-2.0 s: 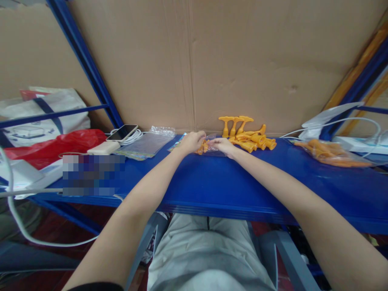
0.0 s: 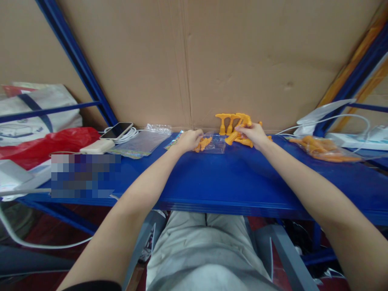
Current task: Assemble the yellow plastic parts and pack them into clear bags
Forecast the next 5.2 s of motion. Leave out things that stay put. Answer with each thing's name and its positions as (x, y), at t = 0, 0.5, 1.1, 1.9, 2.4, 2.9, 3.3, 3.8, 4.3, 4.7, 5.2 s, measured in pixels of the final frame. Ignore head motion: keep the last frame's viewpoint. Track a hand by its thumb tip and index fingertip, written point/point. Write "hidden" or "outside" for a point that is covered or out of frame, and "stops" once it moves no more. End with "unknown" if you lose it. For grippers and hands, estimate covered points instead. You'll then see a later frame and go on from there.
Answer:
clear bag packed with yellow parts: (196, 144) (196, 144) (197, 143) (200, 143) (202, 146) (198, 145) (197, 145) (198, 145) (198, 145) (198, 146) (200, 157)
yellow T-shaped plastic part: (239, 129) (221, 141) (222, 139) (222, 138) (217, 141) (209, 143) (205, 144) hidden hidden hidden hidden
left hand: (200, 136)/(201, 137) (200, 136)/(201, 137) (200, 135)/(202, 136) (201, 133)/(202, 134) (206, 134)/(207, 136) (187, 127)/(184, 135) (190, 130)/(186, 147) (195, 139)/(185, 144) (199, 134)/(200, 140) (199, 135)/(194, 142) (198, 136)/(196, 142)
right hand: (234, 128)/(237, 129) (228, 140)/(224, 139) (233, 135)/(230, 137) (233, 135)/(228, 136) (223, 138)/(219, 139) (214, 142)/(218, 141) (211, 144)/(214, 144) (212, 145)/(219, 150) (216, 133)/(218, 153) (216, 147)/(219, 149) (220, 139)/(230, 144)

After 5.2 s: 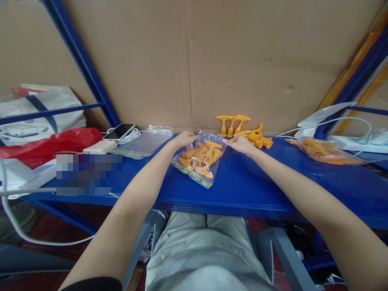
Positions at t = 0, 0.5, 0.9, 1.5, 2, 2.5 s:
clear bag packed with yellow parts: (201, 158) (208, 162) (211, 157) (211, 158) (212, 154) (213, 157)
left hand: (199, 137)/(197, 143) (199, 139)/(198, 143) (199, 142)/(196, 140) (199, 141)/(199, 139) (203, 128)/(202, 121) (202, 133)/(203, 127)
right hand: (221, 141)/(231, 145) (225, 143)/(225, 144) (228, 142)/(227, 141) (226, 143)/(224, 139) stops

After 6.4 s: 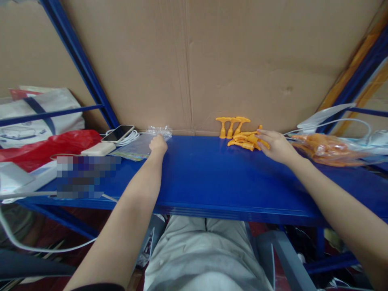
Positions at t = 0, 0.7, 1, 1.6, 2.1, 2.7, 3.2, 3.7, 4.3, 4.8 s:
clear bag with colorful header: (147, 143) (196, 143) (193, 144) (192, 144) (191, 144) (192, 143) (198, 142) (202, 146) (204, 148) (198, 145)
yellow T-shaped plastic part: hidden hidden (245, 146) (246, 147) (242, 140) (228, 142) (222, 141) (210, 149) (198, 148) (190, 146)
left hand: (167, 140)/(163, 137) (199, 148)/(209, 145) (201, 147)/(202, 150) (199, 151)/(202, 146) (210, 145)/(204, 148) (216, 146)/(210, 146) (219, 142)/(219, 143) (176, 146)/(174, 145) (181, 148)/(182, 148) (181, 147)/(182, 145)
right hand: (258, 142)/(252, 137) (250, 153)/(244, 146) (249, 152)/(244, 146) (250, 150)/(248, 148) (248, 145)/(246, 139) (234, 144)/(232, 139) (219, 145)/(218, 143) (214, 153)/(215, 151) (207, 151)/(206, 149) (196, 148)/(201, 150)

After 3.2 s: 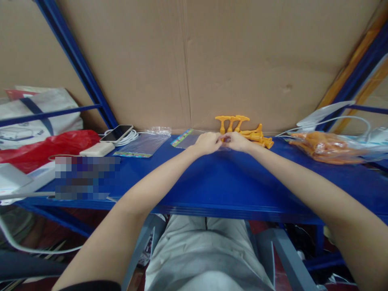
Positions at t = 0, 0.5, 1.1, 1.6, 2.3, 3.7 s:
clear bag with colorful header: (197, 141) (202, 145) (203, 147) (198, 144) (202, 147) (201, 146)
yellow T-shaped plastic part: (221, 140) (210, 148) (197, 147) (189, 145) stops
left hand: (218, 140)/(219, 142) (176, 145)/(173, 144) (181, 147)/(182, 147) (180, 146)/(181, 144) (186, 141)/(183, 142) (182, 143)/(178, 145)
right hand: (219, 144)/(218, 142) (214, 152)/(215, 150) (207, 150)/(206, 148) (196, 147)/(200, 149) (209, 149)/(208, 147) (257, 143)/(257, 137)

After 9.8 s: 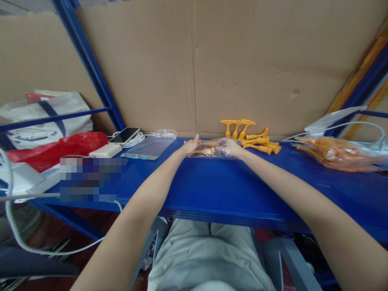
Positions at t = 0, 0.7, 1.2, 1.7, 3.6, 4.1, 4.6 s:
yellow T-shaped plastic part: hidden hidden hidden (251, 144) (220, 150) (214, 146) (214, 145)
right hand: (215, 149)/(214, 145) (210, 159)/(209, 160) (252, 136)/(252, 134) (247, 140)/(250, 142) (226, 151)/(221, 148) (227, 151)/(222, 149) (228, 151)/(221, 145)

